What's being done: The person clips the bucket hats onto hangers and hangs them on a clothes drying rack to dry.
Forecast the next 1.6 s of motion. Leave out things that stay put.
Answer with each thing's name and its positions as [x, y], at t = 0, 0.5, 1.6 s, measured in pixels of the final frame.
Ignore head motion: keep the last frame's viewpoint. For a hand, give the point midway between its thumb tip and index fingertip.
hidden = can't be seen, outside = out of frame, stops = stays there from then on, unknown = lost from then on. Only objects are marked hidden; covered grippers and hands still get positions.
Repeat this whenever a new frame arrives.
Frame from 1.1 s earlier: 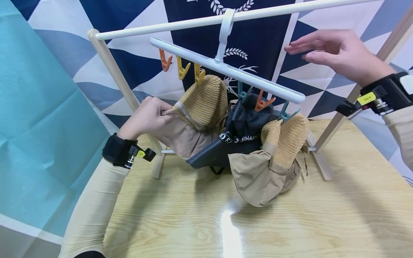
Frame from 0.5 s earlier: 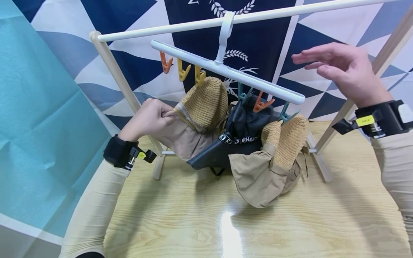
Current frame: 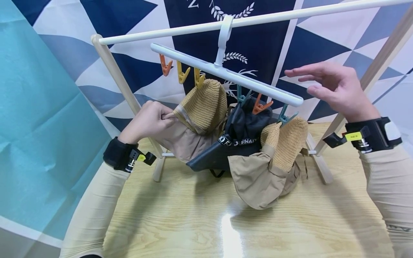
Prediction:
right hand: [307, 80] [307, 88] [301, 100]

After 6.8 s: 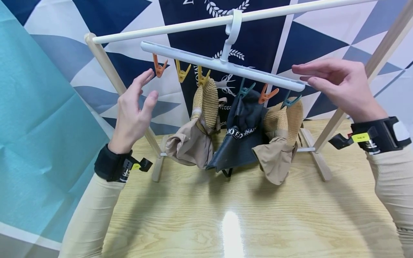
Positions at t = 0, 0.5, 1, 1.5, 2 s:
left hand: [161, 79] [170, 87] [187, 112] [211, 151] [226, 178]
right hand: [312, 74] [318, 74] [321, 94] [323, 136] [311, 175]

